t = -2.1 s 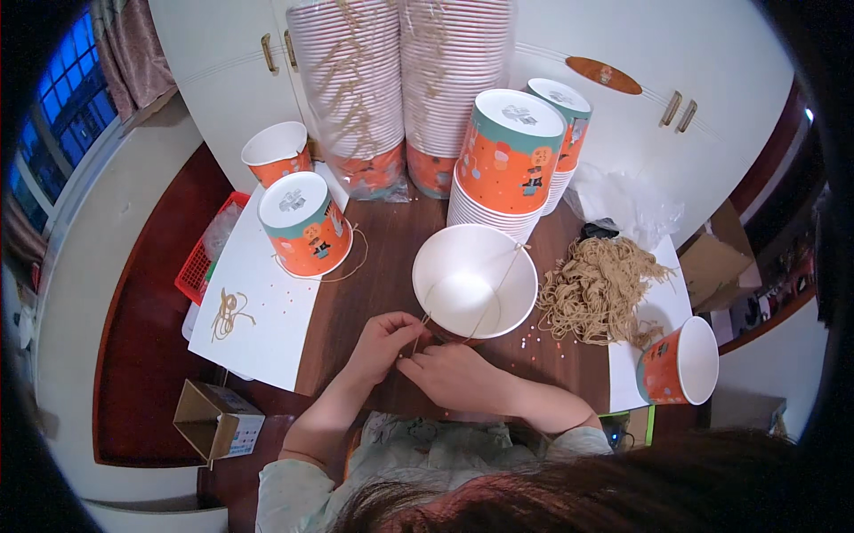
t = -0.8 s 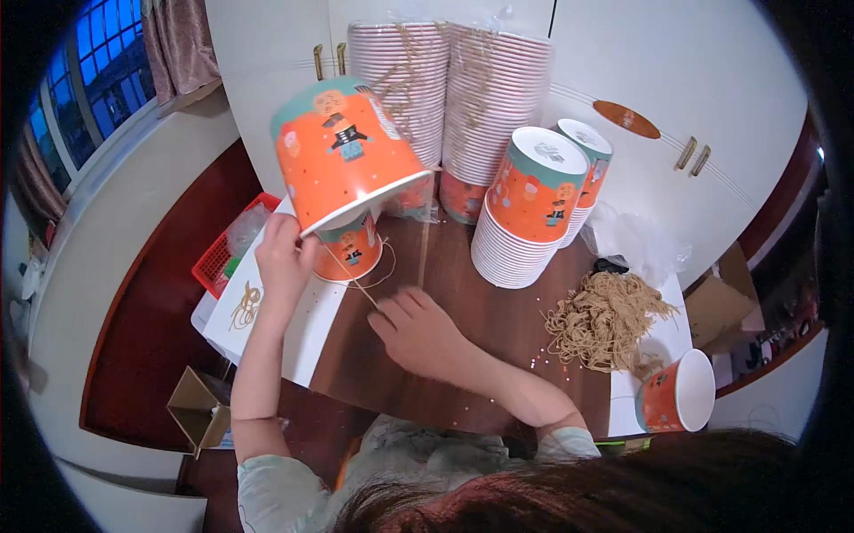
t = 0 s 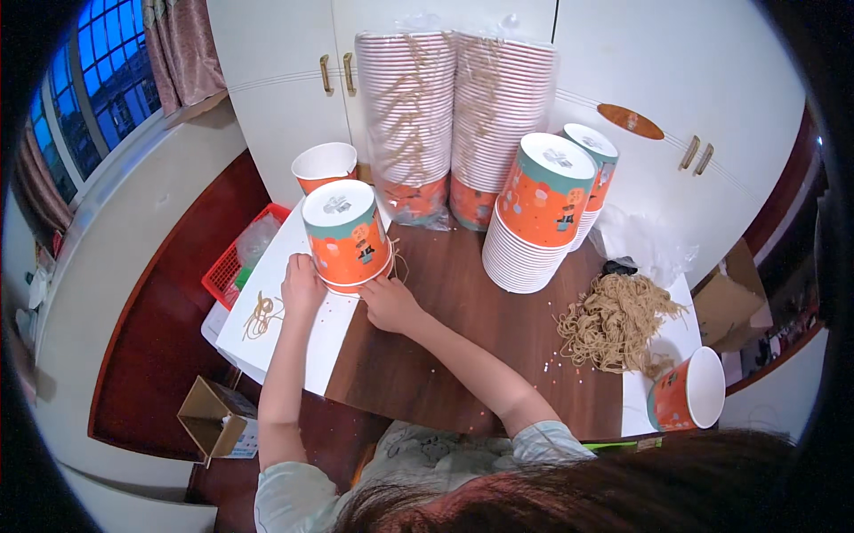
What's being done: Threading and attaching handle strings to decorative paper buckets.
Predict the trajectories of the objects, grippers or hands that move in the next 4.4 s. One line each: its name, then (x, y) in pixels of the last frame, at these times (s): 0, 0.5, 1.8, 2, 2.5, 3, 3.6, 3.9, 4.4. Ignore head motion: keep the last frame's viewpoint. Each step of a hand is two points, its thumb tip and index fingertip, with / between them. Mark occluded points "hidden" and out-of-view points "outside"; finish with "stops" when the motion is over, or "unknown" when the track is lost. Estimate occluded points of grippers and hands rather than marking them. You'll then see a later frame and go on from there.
orange and teal paper bucket with string handle: (347, 236) (353, 239) (372, 229) stops
orange and teal paper bucket: (546, 191) (546, 191) (562, 162) (559, 93) (506, 304) (511, 301) (482, 313) stops
left hand: (316, 271)/(308, 260) (357, 255)/(341, 230) (547, 141)/(534, 127) (500, 87)/(485, 78) (449, 276)/(466, 279) (454, 295)/(462, 293) (486, 261)/(479, 258) (483, 265)/(474, 256) (481, 266)/(477, 258)
right hand: (373, 305)/(366, 292) (397, 332)/(389, 317) (468, 347)/(465, 339) (468, 347)/(465, 338) (485, 345)/(514, 290) (501, 350)/(536, 290) (486, 363)/(523, 295) unknown

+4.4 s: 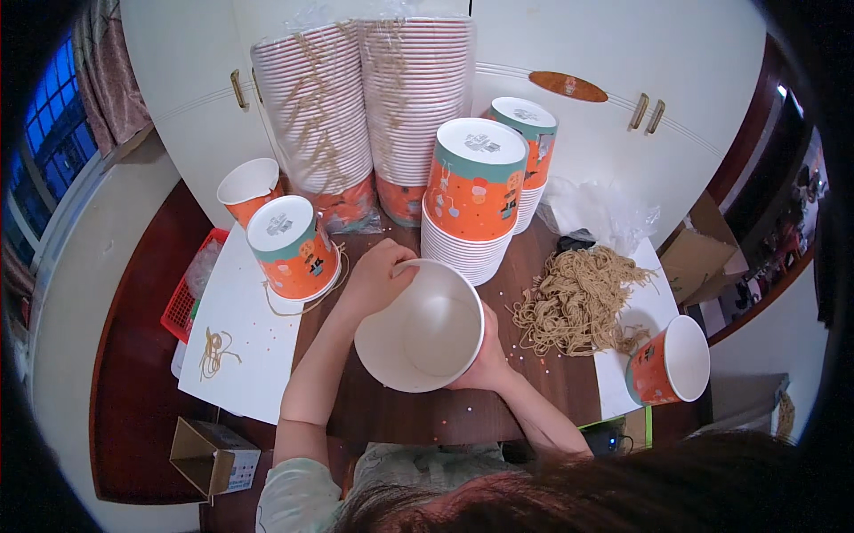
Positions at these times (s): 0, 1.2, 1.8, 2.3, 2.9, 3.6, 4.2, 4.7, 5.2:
orange and teal paper bucket: (419, 325) (435, 332) (445, 335) (463, 324) (446, 321) stops
tangled bunch of tan strings: (578, 300) (578, 300) (578, 300) (578, 300) (578, 300) (603, 215) (636, 242) (585, 291) (600, 278)
left hand: (413, 271)/(408, 261) (396, 285)/(397, 276) (399, 299)/(405, 291) (408, 296)/(416, 289) (395, 293)/(402, 280) stops
right hand: (436, 375)/(463, 300) (516, 309)/(517, 302) (545, 204)/(545, 207) (525, 119)/(519, 125) (571, 240)/(576, 224) (680, 120)/(678, 120) (715, 135)/(714, 131) (587, 292)/(585, 259) (615, 232)/(610, 215)

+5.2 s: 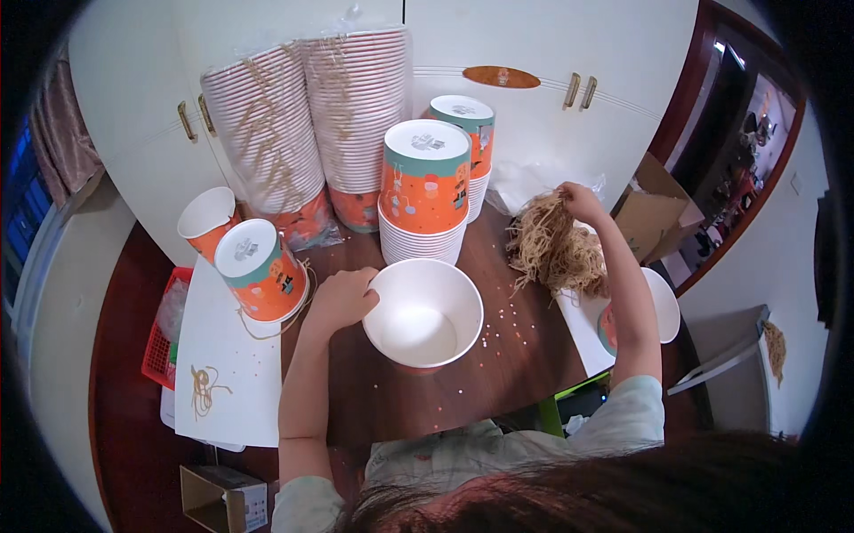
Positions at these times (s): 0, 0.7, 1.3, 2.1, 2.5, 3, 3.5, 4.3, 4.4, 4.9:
tangled bunch of tan strings: (556, 247) (540, 255) stops
single tan handle string: hidden (508, 285) (544, 173) (398, 284) (393, 285) (377, 299) (364, 302) (388, 289) (388, 290) (376, 288)
left hand: (370, 292)/(373, 281) (371, 290)/(372, 281) (372, 292)/(376, 285) (370, 302)/(375, 305) (368, 307)/(375, 307) (371, 311)/(374, 308) (335, 290)/(335, 292) (385, 295)/(387, 290) (384, 292)/(386, 289) (374, 289)/(371, 285)
right hand: (564, 205)/(556, 190) (518, 299)/(510, 289) (557, 105)/(551, 110) (391, 299)/(390, 297) (392, 304)/(395, 301) (389, 307)/(393, 301) (402, 313)/(407, 303) (405, 289)/(395, 289) (401, 294)/(395, 290) (381, 314)/(383, 310)

